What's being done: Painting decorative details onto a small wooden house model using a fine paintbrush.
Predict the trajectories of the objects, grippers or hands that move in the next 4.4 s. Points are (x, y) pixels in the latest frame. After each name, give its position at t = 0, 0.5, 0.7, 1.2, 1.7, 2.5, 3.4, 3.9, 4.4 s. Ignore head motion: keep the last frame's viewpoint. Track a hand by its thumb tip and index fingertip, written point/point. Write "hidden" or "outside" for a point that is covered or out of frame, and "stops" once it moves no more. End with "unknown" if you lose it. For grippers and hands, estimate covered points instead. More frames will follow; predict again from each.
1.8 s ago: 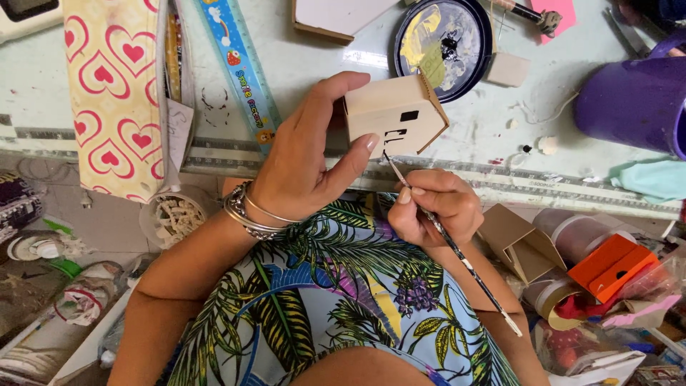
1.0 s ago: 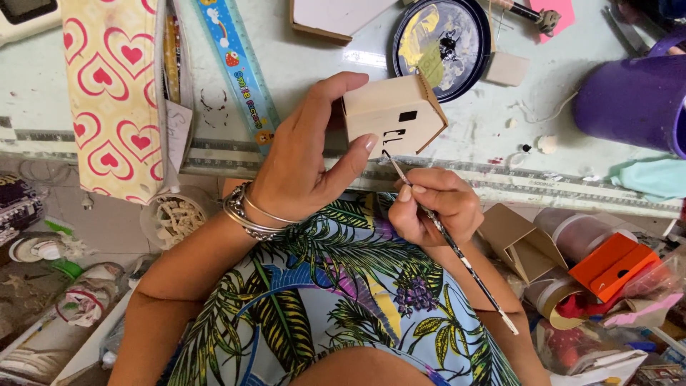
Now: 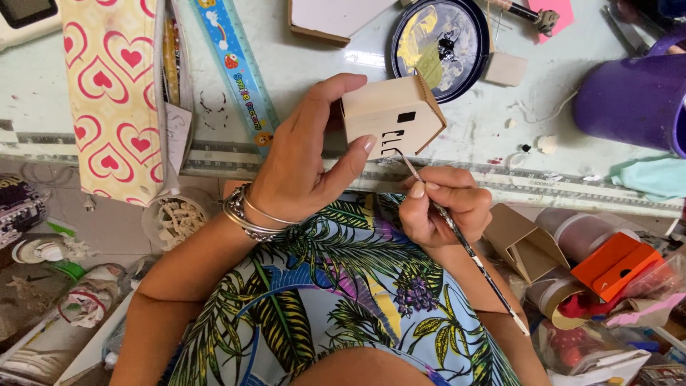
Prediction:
small wooden house model: (391, 117) (391, 117) (391, 118) (366, 113) (365, 112) (394, 151) (394, 128) (395, 131) (401, 120)
fine paint-spattered paintbrush: (461, 241) (466, 241) (492, 243) (540, 133) (533, 168) (506, 179) (512, 192) (521, 233) (481, 237)
left hand: (366, 141)/(357, 82) (366, 140)/(357, 82) (366, 143)/(357, 84) (344, 149)/(327, 60) (341, 141)/(325, 49) (380, 197)/(380, 105) (375, 160)/(372, 110) (374, 159)/(376, 109) (371, 156)/(376, 123)
right hand: (418, 183)/(437, 195) (423, 189)/(436, 200) (456, 192)/(473, 208) (477, 79)/(484, 90) (503, 113)/(491, 106) (438, 177)/(468, 116) (508, 180)/(501, 141) (473, 197)/(486, 196) (444, 187)/(463, 197)

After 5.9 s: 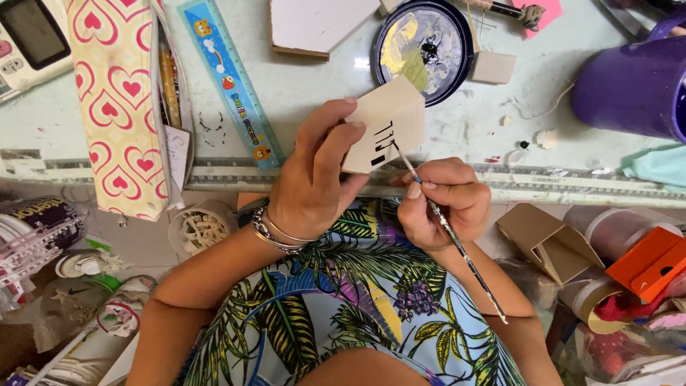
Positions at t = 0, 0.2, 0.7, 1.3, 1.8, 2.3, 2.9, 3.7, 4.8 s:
right hand: (416, 185)/(438, 195) (416, 183)/(438, 194) (413, 184)/(425, 194) (406, 186)/(419, 195) (402, 189)/(422, 197) (405, 190)/(425, 195) (410, 184)/(430, 193) (413, 184)/(435, 192) (403, 190)/(424, 197)

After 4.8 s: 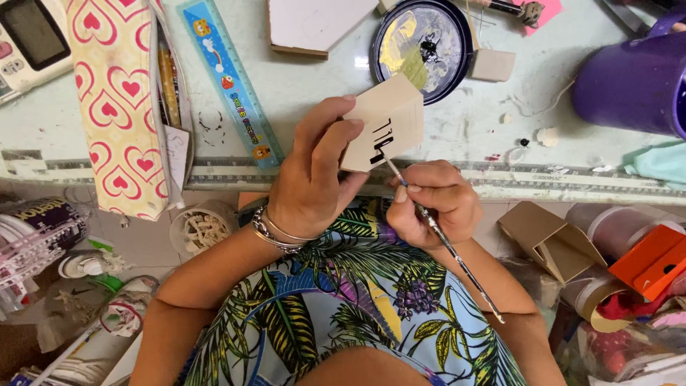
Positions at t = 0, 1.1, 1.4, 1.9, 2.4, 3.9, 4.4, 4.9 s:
fine paint-spattered paintbrush: (442, 235) (448, 234) (445, 234) (448, 233) (451, 232) stops
right hand: (403, 189)/(423, 196) (410, 187)/(429, 193) (405, 190)/(422, 195) (408, 183)/(422, 192) (411, 185)/(432, 192) (414, 185)/(431, 192) (418, 181)/(437, 189) (413, 184)/(430, 191)

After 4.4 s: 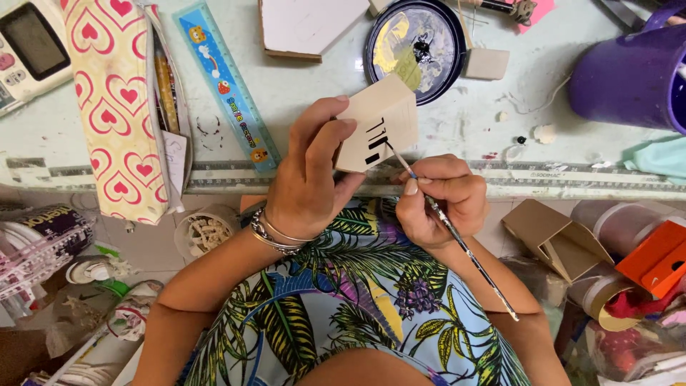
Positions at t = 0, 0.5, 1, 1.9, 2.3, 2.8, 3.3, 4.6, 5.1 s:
fine paint-spattered paintbrush: (451, 231) (449, 231) (452, 230) (446, 236) (443, 231) (438, 229) (441, 229) (442, 229) (476, 235)
left hand: (357, 157)/(345, 124) (357, 155)/(345, 124) (358, 155)/(345, 124) (356, 155)/(350, 128) (345, 153)/(357, 121) stops
right hand: (412, 181)/(431, 188) (407, 183)/(424, 191) (411, 181)/(432, 188) (403, 190)/(424, 194) (403, 189)/(421, 192) (400, 186)/(426, 192) (399, 184)/(425, 190) (401, 182)/(426, 191) (445, 187)/(463, 193)

